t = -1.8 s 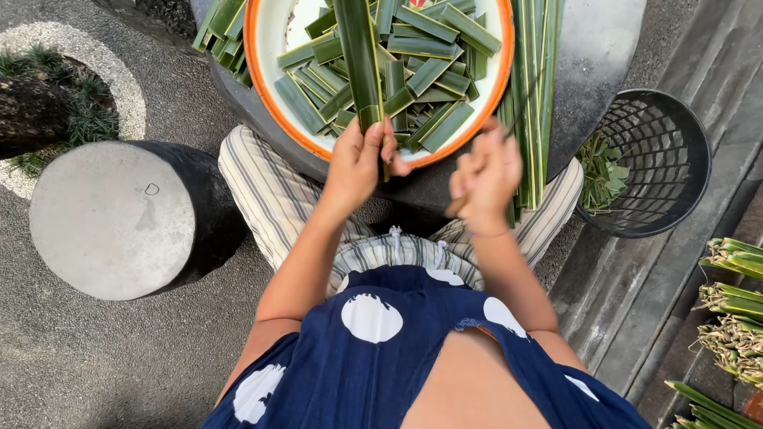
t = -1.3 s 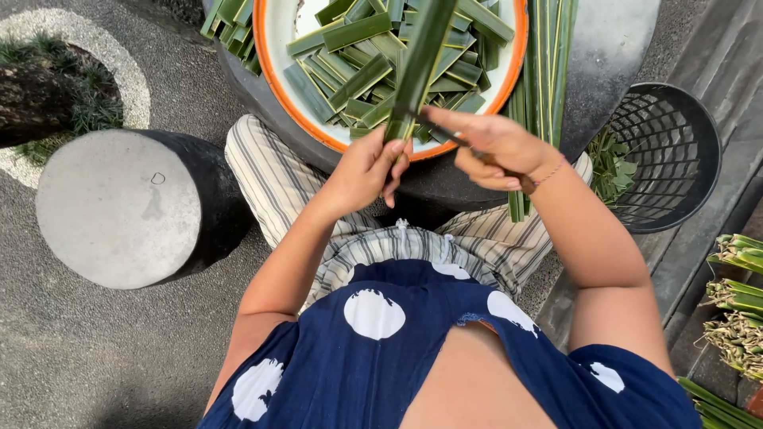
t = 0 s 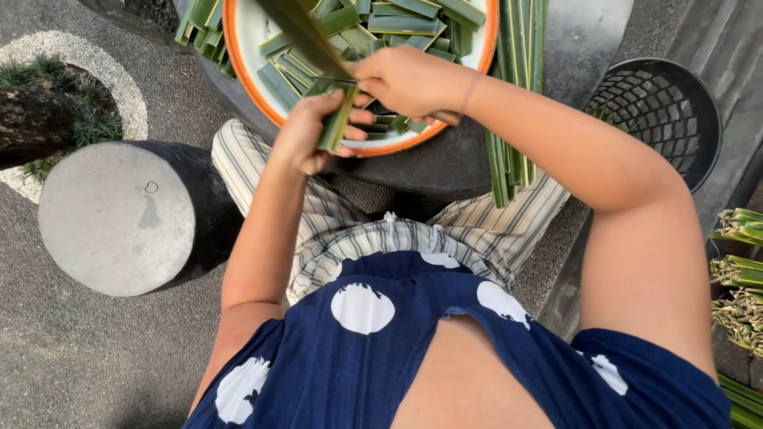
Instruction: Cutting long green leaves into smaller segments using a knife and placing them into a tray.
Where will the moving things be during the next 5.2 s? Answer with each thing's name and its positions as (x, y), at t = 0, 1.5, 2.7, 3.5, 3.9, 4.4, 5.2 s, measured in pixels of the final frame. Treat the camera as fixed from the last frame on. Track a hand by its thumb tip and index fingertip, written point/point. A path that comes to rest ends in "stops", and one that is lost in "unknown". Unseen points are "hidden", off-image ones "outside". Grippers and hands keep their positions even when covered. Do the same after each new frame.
knife with dark blade and wooden handle: (358, 85) (427, 127) (420, 83) (438, 112) (442, 121) (449, 132) (448, 132)
long green palm leaf: (304, 36) (278, 75) (316, 40) (323, 52) (315, 52) (327, 61) (294, 59)
short green leaf segment: (336, 117) (387, 139) (389, 75) (405, 74) stops
left hand: (337, 89)/(361, 98) (292, 116)/(381, 87) (333, 37)/(362, 49) (337, 38)/(365, 37) (335, 47)/(366, 59) (352, 51)/(380, 54) (310, 50)/(343, 63)
right hand: (363, 87)/(362, 99) (403, 159)/(400, 152) (382, 112)/(397, 87) (393, 151)/(391, 125) (395, 158)/(396, 136) (413, 151)/(403, 126) (401, 153)/(394, 136)

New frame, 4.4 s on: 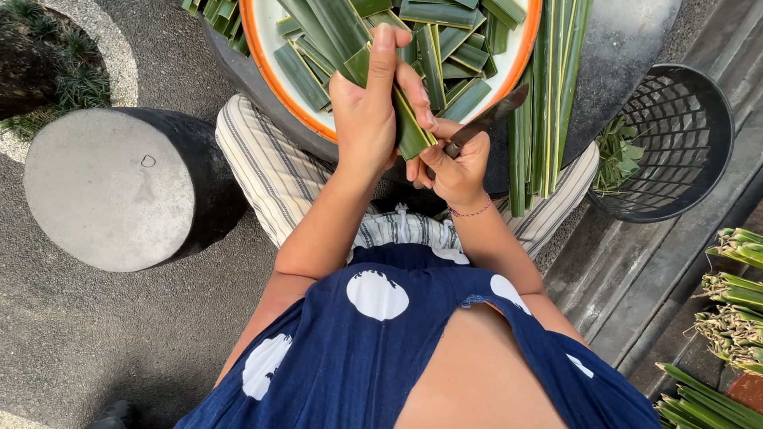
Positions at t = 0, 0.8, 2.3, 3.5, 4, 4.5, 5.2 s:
knife with dark blade and wooden handle: (469, 131) (468, 132) (452, 131) (423, 92) (336, 46) (388, 80) (460, 127)
long green palm leaf: (346, 42) (310, 36) (358, 43) (430, 37) (219, 32) (278, 235) (225, 68)
short green leaf segment: hidden hidden hidden hidden (348, 92) (378, 104) (429, 124)
left hand: (379, 34)/(406, 39) (331, 28)/(366, 46) (388, 88)/(410, 103) (400, 113)/(407, 132) (319, 48)/(356, 77) (385, 79)/(385, 114) (316, 49)/(375, 119)
right hand: (429, 148)/(420, 119) (416, 150)/(409, 129) (413, 140)/(414, 123) (431, 98)/(403, 99) (388, 62)/(345, 28) (457, 46)/(442, 29) (438, 135)/(437, 125)

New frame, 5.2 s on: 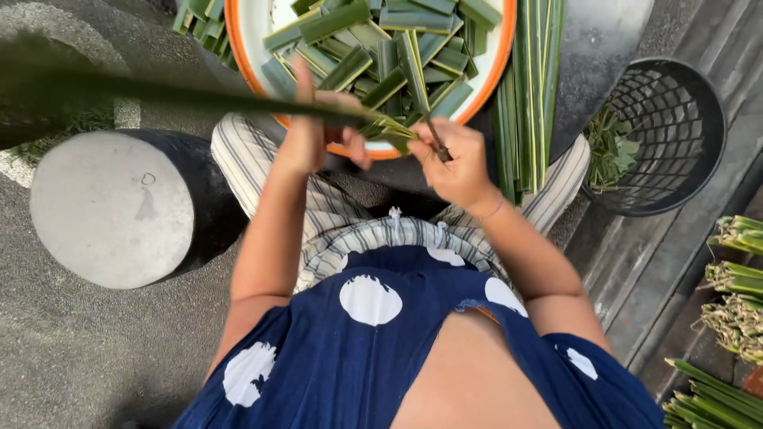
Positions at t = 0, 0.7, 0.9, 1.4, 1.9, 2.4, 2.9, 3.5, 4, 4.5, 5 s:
knife with dark blade and wooden handle: (434, 133) (414, 96) (436, 124) (436, 100) (423, 100) (424, 117) (440, 128) (443, 107) (424, 103) (403, 116) (392, 94)
long green palm leaf: (203, 95) (319, 25) (308, 22) (314, 27) (315, 50) (312, 44) (329, 43) (341, 41) (320, 46) (403, 55) (385, 48)
short green leaf segment: (393, 133) (379, 81) (401, 79) (403, 58) (405, 45) stops
left hand: (289, 71)/(353, 132) (357, 56)/(372, 56) (346, 51)/(361, 49) (344, 39)/(357, 49) (302, 29)/(338, 18) (332, 53)/(354, 28) (361, 62)/(387, 63) (368, 51)/(393, 41) (331, 91)/(347, 97) (379, 137)/(389, 143) (368, 113)/(385, 120)
right hand: (413, 142)/(412, 134) (398, 115)/(400, 102) (412, 108)/(413, 100) (396, 101)/(408, 77) (385, 119)/(382, 113) (387, 146)/(387, 111) (399, 145)/(396, 117) (390, 134)/(393, 129) (449, 121)/(403, 70) (415, 119)/(371, 108) (401, 95)/(398, 112)

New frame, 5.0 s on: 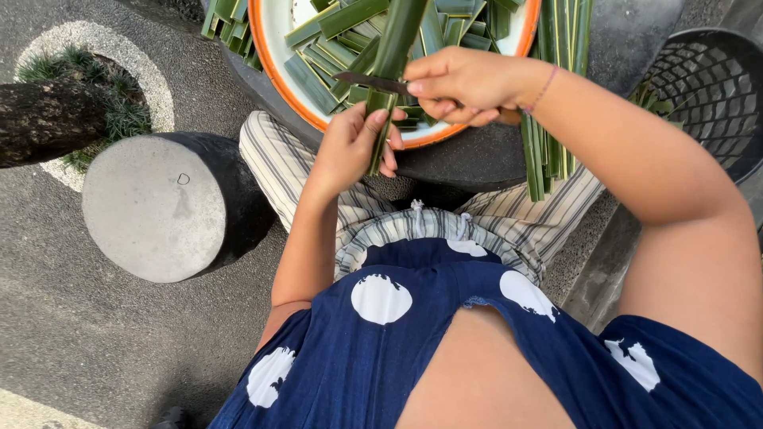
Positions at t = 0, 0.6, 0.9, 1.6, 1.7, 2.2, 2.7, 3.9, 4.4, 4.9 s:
knife with dark blade and wooden handle: (405, 88) (350, 62) (336, 66) (443, 122) (479, 104) (458, 106) (459, 112) (467, 109) (522, 116) (535, 115)
long green palm leaf: (397, 42) (275, 234) (290, 254) (297, 210) (295, 144) (403, 61) (380, 50) (384, 36) (382, 55) (317, 71)
long green palm leaf: hidden hidden hidden hidden hidden hidden (390, 56) (399, 65) (469, 44) (500, 69)
short green leaf segment: hidden hidden hidden (391, 89) (380, 63) hidden hidden hidden hidden (428, 92)
left hand: (382, 109)/(399, 115) (319, 75)/(352, 79) (357, 85)/(376, 92) (390, 86)/(404, 108) (382, 68)/(395, 80) (365, 66)/(408, 31) (411, 58)/(414, 40) (390, 50)/(420, 25) (391, 57)/(410, 38) (326, 70)/(341, 54)
right hand: (414, 89)/(412, 107) (373, 79)/(334, 52) (395, 59)/(347, 33) (465, 102)/(451, 92) (467, 105)/(463, 94) (434, 129)/(430, 124) (422, 120)/(427, 112) (429, 122)/(436, 117) (482, 108)/(492, 97) (498, 111)/(511, 100)

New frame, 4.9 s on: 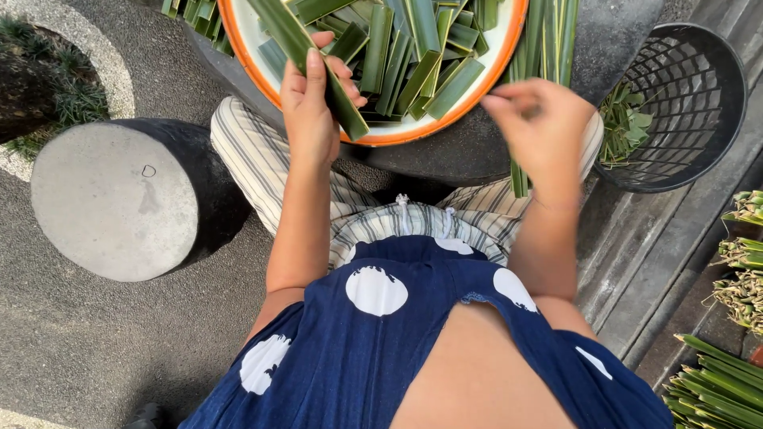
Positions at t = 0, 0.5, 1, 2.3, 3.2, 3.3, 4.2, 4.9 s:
knife with dark blade and wooden handle: (529, 110) (443, 41) (471, 80) (463, 117) (615, 59) (590, 37) (465, 75) (414, 42)
long green palm leaf: (300, 54) (333, 64) (361, 66) (350, 61) (395, 47) (411, 42) (445, 29) (387, 16)
short green leaf segment: (420, 81) (411, 78) (419, 108) (381, 96) (400, 92) (409, 84) (414, 99) (371, 78)
left hand: (311, 52)/(327, 35) (338, 60)/(356, 43) (364, 59)/(386, 49) (362, 71)/(386, 52) (400, 64)/(420, 68) (415, 68)/(433, 76) (423, 88)/(436, 100) (374, 51)/(402, 58)
right hand: (492, 104)/(506, 93) (410, 76)/(437, 63) (421, 105)/(425, 80) (407, 144)/(405, 112) outside/(638, 21) outside/(596, 33) (471, 65)/(432, 55) (416, 49)/(385, 34)

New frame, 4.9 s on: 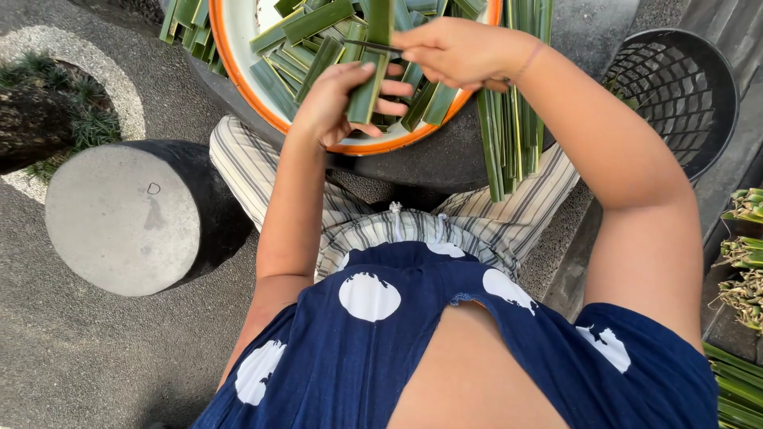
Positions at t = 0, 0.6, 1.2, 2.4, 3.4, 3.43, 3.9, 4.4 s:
knife with dark blade and wooden handle: (405, 52) (377, 50) (464, 93) (437, 65) (385, 149) (384, 148) (439, 124) (453, 120)
long green palm leaf: (379, 30) (288, 262) (366, 116) (341, 64) (348, 45) (347, 45) (330, 56) (351, 56)
short green leaf segment: (366, 87) (355, 106) (375, 66) hidden (365, 85) (363, 85) (363, 95) (375, 99)
left hand: (368, 62)/(395, 67) (360, 74)/(383, 84) (377, 69)/(385, 74) (358, 83)/(369, 69) (359, 75)/(377, 61) (362, 77)/(377, 62) (358, 81)/(371, 67) (376, 89)/(392, 84)
right hand: (407, 59)/(379, 47) (424, 50)/(374, 17) (459, 93)/(452, 79) (442, 79)/(452, 87) (382, 133)/(378, 114) (383, 135)/(379, 114) (394, 131)/(402, 115) (404, 147)/(412, 129)

